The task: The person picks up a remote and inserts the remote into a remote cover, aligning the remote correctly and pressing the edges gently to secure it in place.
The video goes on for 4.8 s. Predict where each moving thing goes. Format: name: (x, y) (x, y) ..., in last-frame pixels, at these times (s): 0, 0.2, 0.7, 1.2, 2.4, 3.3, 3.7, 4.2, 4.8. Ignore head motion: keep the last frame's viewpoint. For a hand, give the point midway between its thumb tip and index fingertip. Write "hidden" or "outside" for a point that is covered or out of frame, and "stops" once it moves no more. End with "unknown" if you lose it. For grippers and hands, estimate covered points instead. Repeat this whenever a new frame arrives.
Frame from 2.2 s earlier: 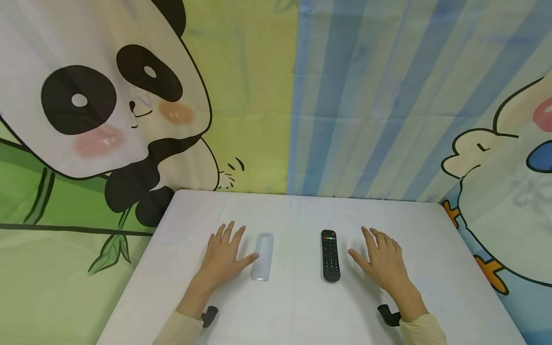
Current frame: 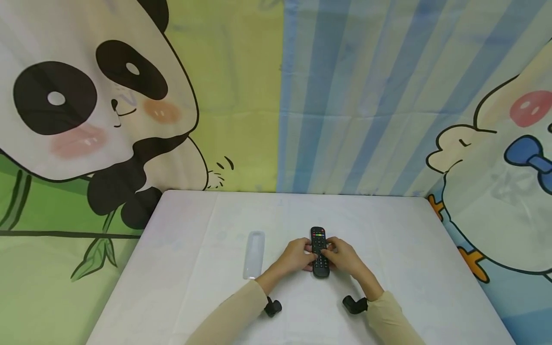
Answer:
black remote control: (319, 252) (319, 252) (301, 247) (285, 245) (292, 226) (287, 236) (288, 239) (289, 239) (291, 243)
left hand: (314, 252) (313, 251) (294, 244) (279, 243) (279, 238) (283, 235) (282, 236) (283, 236) (284, 240)
right hand: (323, 247) (322, 247) (304, 242) (289, 241) (293, 227) (291, 238) (292, 237) (298, 227) (293, 233)

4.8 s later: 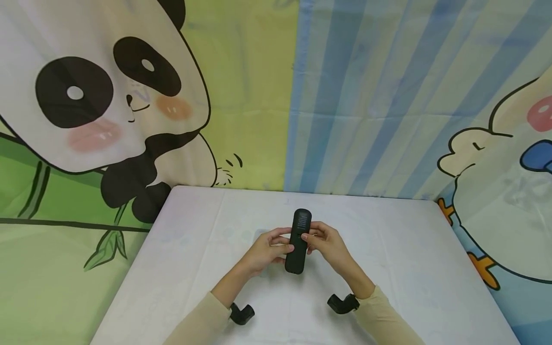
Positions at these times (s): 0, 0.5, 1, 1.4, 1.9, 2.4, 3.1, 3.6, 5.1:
black remote control: (298, 241) (292, 231) (274, 221) (272, 223) (269, 225) (272, 223) (290, 222) (280, 213) (279, 222)
translucent silicone remote cover: (259, 237) (259, 237) (259, 237) (252, 251) (251, 247) (252, 247) (278, 252) (282, 245) (279, 249)
left hand: (291, 239) (255, 236) (250, 240) (252, 241) (254, 241) (257, 235) (280, 240) (277, 231) (281, 240)
right hand: (301, 232) (295, 223) (276, 215) (274, 216) (270, 220) (273, 216) (292, 214) (296, 229) (287, 246)

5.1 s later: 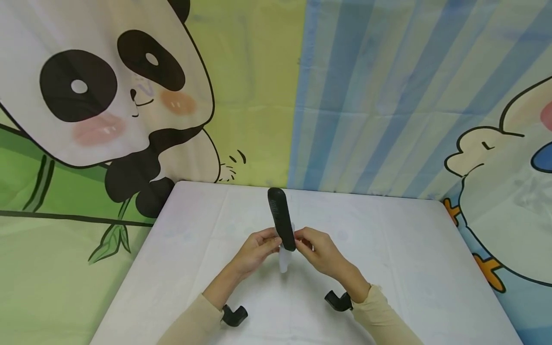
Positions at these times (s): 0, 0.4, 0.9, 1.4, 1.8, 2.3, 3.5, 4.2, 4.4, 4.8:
black remote control: (282, 220) (286, 216) (289, 215) (297, 223) (295, 225) (292, 229) (291, 237) (290, 242) (290, 242) (289, 236)
right hand: (290, 244) (293, 244) (296, 243) (301, 218) (300, 217) (295, 220) (296, 217) (293, 218) (293, 218) (300, 217)

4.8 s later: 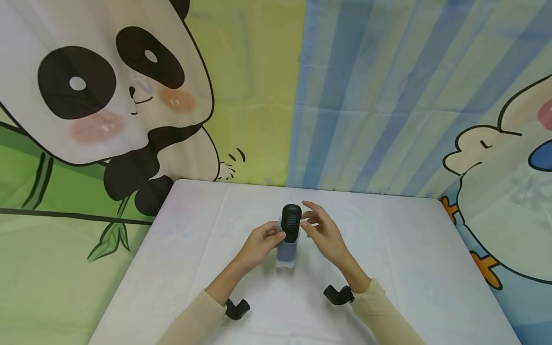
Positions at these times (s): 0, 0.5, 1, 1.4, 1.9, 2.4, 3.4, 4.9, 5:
translucent silicone remote cover: (287, 246) (294, 233) (295, 229) (295, 222) (291, 220) (287, 217) (298, 227) (294, 229) (294, 231)
left hand: (284, 231) (288, 240) (289, 242) (288, 237) (282, 242) (275, 237) (287, 243) (284, 245) (283, 238)
right hand: (300, 215) (296, 237) (298, 236) (298, 230) (296, 231) (290, 237) (297, 225) stops

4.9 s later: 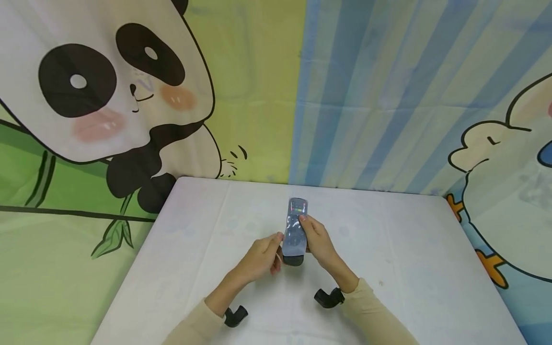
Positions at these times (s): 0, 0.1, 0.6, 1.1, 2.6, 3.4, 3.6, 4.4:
translucent silicone remote cover: (296, 227) (296, 229) (297, 231) (300, 220) (296, 221) (294, 226) (294, 236) (289, 243)
left hand: (285, 243) (285, 236) (293, 250) (288, 266) (289, 250) (278, 235) (284, 229) (289, 231)
right hand: (295, 222) (296, 222) (296, 221) (301, 218) (301, 213) (294, 236) (297, 239) (300, 232)

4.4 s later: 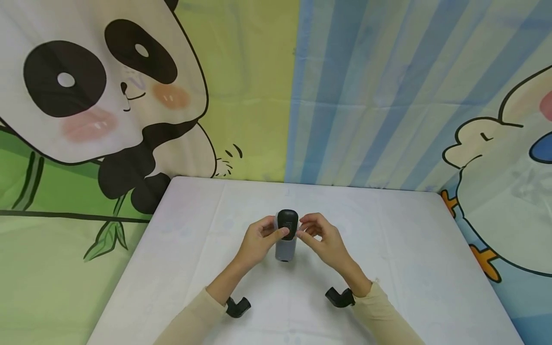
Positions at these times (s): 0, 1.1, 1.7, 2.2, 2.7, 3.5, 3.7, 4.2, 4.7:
black remote control: (286, 236) (286, 240) (285, 249) (285, 246) (281, 248) (286, 235) (285, 235) (291, 237) (298, 244)
translucent silicone remote cover: (285, 242) (283, 236) (281, 243) (279, 242) (276, 249) (283, 238) (281, 239) (289, 240) (297, 249)
left hand: (285, 229) (286, 247) (285, 255) (282, 255) (284, 249) (289, 237) (289, 233) (294, 229) (293, 237)
right hand: (296, 231) (300, 237) (294, 247) (293, 247) (301, 247) (300, 231) (300, 226) (297, 223) (299, 229)

